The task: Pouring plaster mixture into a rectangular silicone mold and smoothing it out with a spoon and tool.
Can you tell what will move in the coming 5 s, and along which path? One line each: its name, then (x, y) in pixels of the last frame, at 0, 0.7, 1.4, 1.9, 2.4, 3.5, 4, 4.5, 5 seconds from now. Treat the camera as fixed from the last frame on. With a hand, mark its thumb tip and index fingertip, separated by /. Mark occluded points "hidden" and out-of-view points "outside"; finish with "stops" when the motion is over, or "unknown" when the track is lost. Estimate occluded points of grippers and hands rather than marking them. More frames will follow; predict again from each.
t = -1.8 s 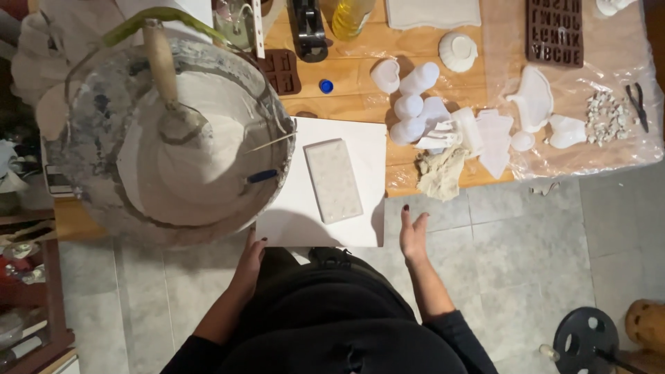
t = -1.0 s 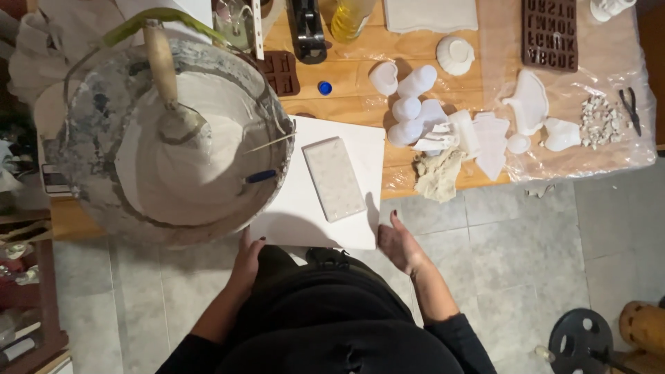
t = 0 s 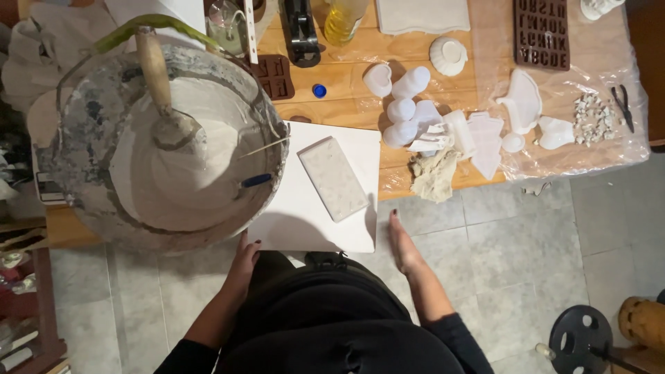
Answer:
thin wooden stick: (264, 148) (281, 148) (390, 162) (394, 247) (391, 244) (400, 234) (401, 235) (396, 233) (380, 195)
left hand: (255, 242)/(247, 227) (263, 234)/(268, 231) (253, 232)/(258, 228) (250, 229)/(248, 222) (250, 229)/(249, 222) (252, 228)/(247, 222) (249, 228)/(245, 223) (249, 227)/(248, 221) (251, 237)/(249, 228)
right hand: (390, 214)/(369, 226) (302, 144)/(306, 128) (434, 181)/(427, 182) (415, 260)/(407, 254) (408, 252)/(402, 247) (414, 241)/(408, 236) (414, 242)/(409, 236) (408, 238)/(401, 233) (393, 202)/(388, 196)

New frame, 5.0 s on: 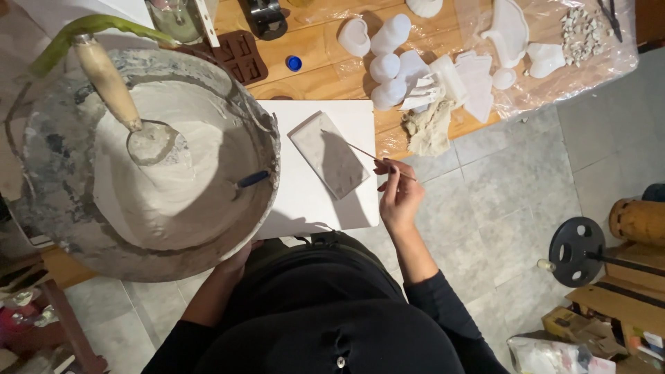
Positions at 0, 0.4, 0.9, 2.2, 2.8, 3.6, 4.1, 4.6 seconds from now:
thin wooden stick: (377, 160) (379, 157) (263, 152) (244, 144) stops
right hand: (393, 167)/(387, 161) (400, 166)/(392, 159) (303, 149)/(297, 138) (381, 183)/(366, 189) (379, 189)/(356, 201) (381, 191)/(354, 206) (380, 191)/(355, 207) (337, 199)/(370, 154)

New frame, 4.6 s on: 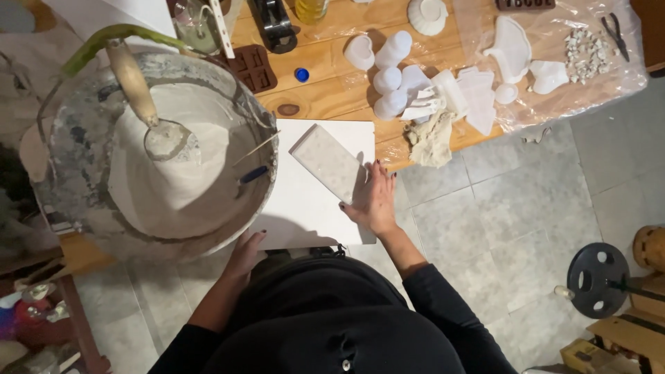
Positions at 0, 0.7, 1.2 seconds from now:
rectangular plaster-filled mold: (328, 163) (332, 172) (334, 177)
left hand: (263, 232)/(261, 222) (270, 241)/(276, 240) (265, 241)/(272, 241)
right hand: (343, 206)/(375, 163) (403, 199)/(433, 196) (402, 204)/(393, 204)

